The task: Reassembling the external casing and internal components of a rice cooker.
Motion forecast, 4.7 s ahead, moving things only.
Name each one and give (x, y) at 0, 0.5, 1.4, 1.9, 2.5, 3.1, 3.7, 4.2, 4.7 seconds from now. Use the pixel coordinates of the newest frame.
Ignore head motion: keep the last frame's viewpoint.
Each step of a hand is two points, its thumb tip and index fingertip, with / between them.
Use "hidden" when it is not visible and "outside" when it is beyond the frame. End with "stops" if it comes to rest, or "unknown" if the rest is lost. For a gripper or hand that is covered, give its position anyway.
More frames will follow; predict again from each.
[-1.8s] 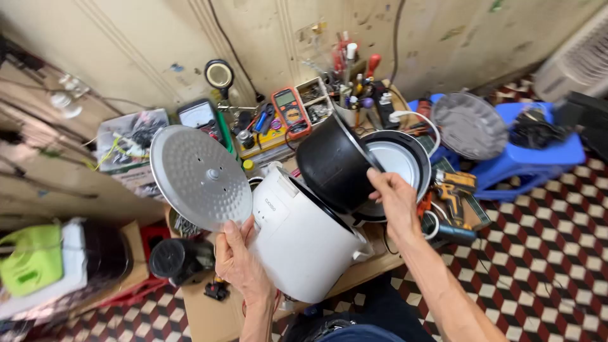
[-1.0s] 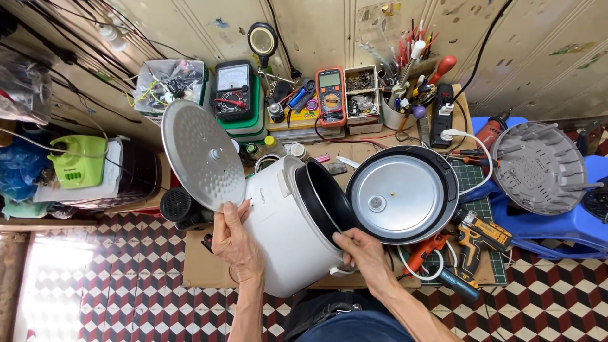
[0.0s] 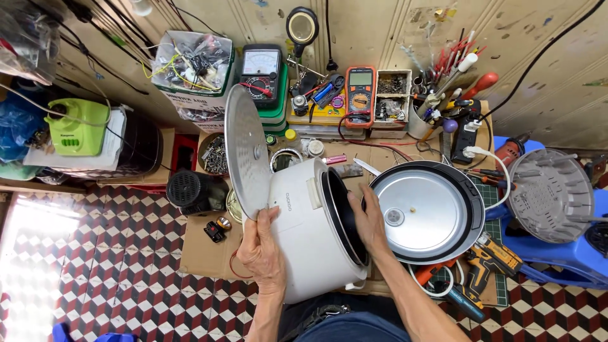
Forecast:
white rice cooker with hinged lid: (309, 233) (309, 230) (294, 226) stops
dimpled silver inner lid plate: (248, 152) (282, 145) (429, 191) (451, 204) (459, 206) (453, 199) (416, 208) (419, 205) (424, 203)
left hand: (264, 214)/(269, 211) (283, 213)/(284, 203) (391, 221)/(402, 225) (414, 252)/(423, 229) (413, 257)/(424, 233) (417, 238)/(418, 224) (387, 236)/(389, 237) (389, 233)/(396, 235) (427, 235)/(402, 209)
right hand: (350, 198)/(358, 188) (387, 218)/(394, 209) (484, 246)/(469, 238) (481, 234)/(470, 218) (477, 243)/(476, 225) (509, 231)/(488, 201) (473, 224)/(492, 217) (476, 221)/(496, 212) (475, 221)/(502, 211)

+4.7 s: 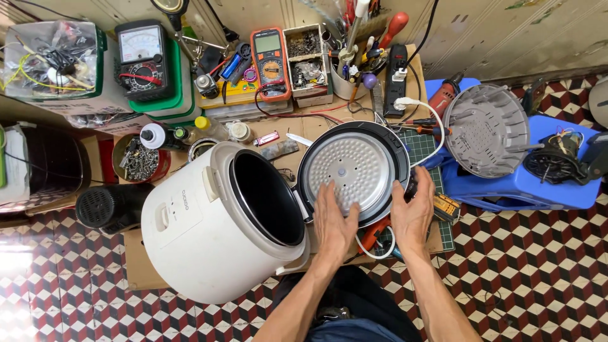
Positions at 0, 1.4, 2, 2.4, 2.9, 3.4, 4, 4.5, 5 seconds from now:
dimpled silver inner lid plate: (346, 173) (433, 132) (424, 137) (405, 140) (384, 142) (390, 148) (394, 148) (401, 150) (403, 147)
left hand: (352, 205)/(327, 182) (337, 205)/(323, 192) (333, 185)/(321, 179) (336, 189)/(324, 178) (334, 188)/(325, 183) (325, 187)/(319, 187) (321, 188)/(319, 191) (320, 188)/(318, 190) (323, 210)/(321, 201)
right hand: (394, 183)/(420, 167) (461, 166)/(460, 172) (454, 172)/(451, 175) (437, 172)/(434, 179) (420, 166)/(417, 173) (427, 172)/(424, 177) (430, 176)/(426, 179) (437, 178)/(432, 181) (437, 176)/(434, 181)

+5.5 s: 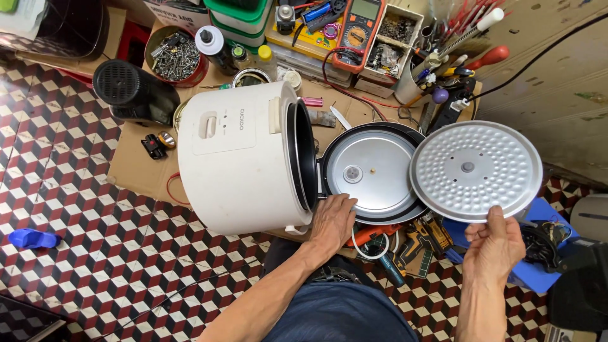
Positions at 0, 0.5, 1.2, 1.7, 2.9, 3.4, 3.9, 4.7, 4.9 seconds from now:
dimpled silver inner lid plate: (473, 170) (464, 164) (466, 173) (465, 173) (471, 180) (471, 190) (469, 196) (444, 187) (442, 185)
left hand: (353, 213)/(354, 200) (356, 209)/(354, 193) (355, 201)/(350, 176) (351, 199)/(354, 169) (354, 181)/(351, 174) (359, 174)/(349, 176) (349, 175)/(343, 180) (351, 176)/(348, 182) (351, 175)/(350, 181)
right hand: (496, 207)/(492, 210) (494, 206)/(486, 206) (491, 214)/(484, 213) (492, 214)/(484, 212) (496, 222)/(488, 219) (495, 232)/(486, 231) (492, 238)/(482, 238) (469, 225)/(458, 227) (467, 222)/(457, 223)

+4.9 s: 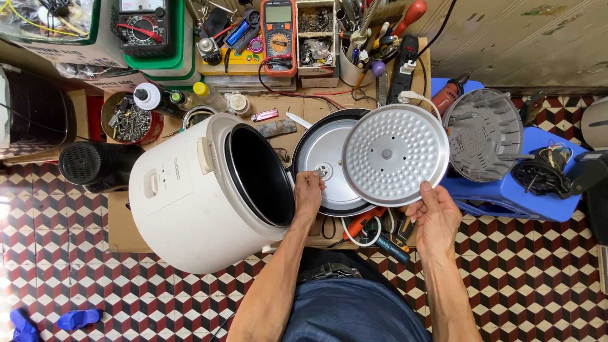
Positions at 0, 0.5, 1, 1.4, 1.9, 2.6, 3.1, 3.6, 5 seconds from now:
dimpled silver inner lid plate: (392, 155) (375, 159) (377, 160) (376, 162) (375, 160) (372, 156) (379, 159) (401, 146) (397, 117)
small translucent round valve gasket: hidden hidden (322, 174) (322, 174) (323, 167) (307, 148) (312, 121) hidden (305, 98)
left hand: (315, 171)/(317, 176) (318, 171)/(316, 174) (320, 180)/(320, 168) (321, 173)/(318, 171) (324, 165)/(326, 170) (303, 156)/(307, 140) (310, 121)/(308, 119) (303, 131)/(301, 122) (347, 222)/(334, 195)
right hand: (426, 184)/(419, 188) (405, 185)/(399, 190) (406, 184)/(400, 187) (405, 184)/(398, 188) (403, 183)/(396, 188) (401, 179)/(396, 183) (407, 182)/(400, 188) (429, 178)/(422, 184) (428, 143)/(425, 148)

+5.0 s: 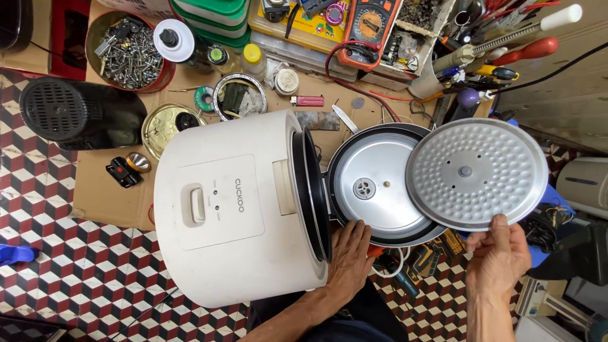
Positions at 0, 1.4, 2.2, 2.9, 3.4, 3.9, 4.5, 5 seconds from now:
dimpled silver inner lid plate: (473, 174) (461, 175) (453, 179) (387, 183) (389, 186) (387, 182) (385, 184) (385, 188)
left hand: (373, 261)/(367, 228) (363, 262)/(366, 229) (358, 260)/(364, 230) (372, 255)/(369, 238) (388, 195)/(384, 178) (385, 188)/(385, 179) (387, 186)/(386, 183) (387, 194)/(384, 184)
right hand: (502, 217)/(495, 220) (494, 219)/(487, 217) (480, 220)/(475, 220) (425, 212)/(420, 221) (418, 208)/(414, 222) (469, 206)/(478, 201) (450, 187)/(444, 177) (452, 192)/(445, 181)

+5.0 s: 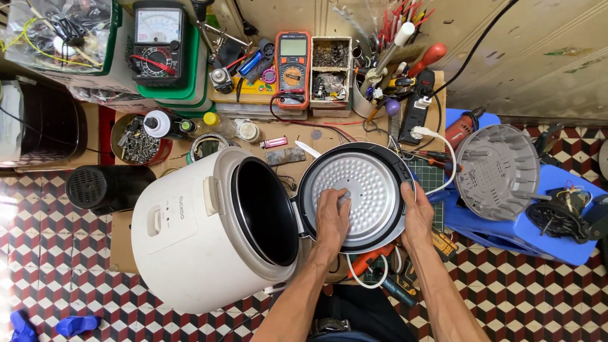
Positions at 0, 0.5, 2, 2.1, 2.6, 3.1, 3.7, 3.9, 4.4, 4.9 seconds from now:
white rice cooker with hinged lid: (209, 231) (209, 231) (209, 231) (209, 231) (212, 232) (210, 238) (207, 249) (205, 251) (207, 247) (209, 246)
left hand: (348, 200)/(344, 192) (350, 204)/(344, 194) (355, 214)/(346, 194) (358, 222)/(349, 198) (143, 225)/(107, 223) (143, 231)/(144, 220) (145, 239)/(143, 226) (141, 240)/(143, 225) stops
right hand: (407, 185)/(405, 177) (391, 188)/(412, 181) (422, 183)/(413, 184) (422, 182)/(410, 182) (412, 182)/(406, 179) (401, 191)/(405, 179) (382, 198)/(392, 180) (391, 195)/(396, 181) (408, 192)/(410, 182) (423, 192)/(422, 183)

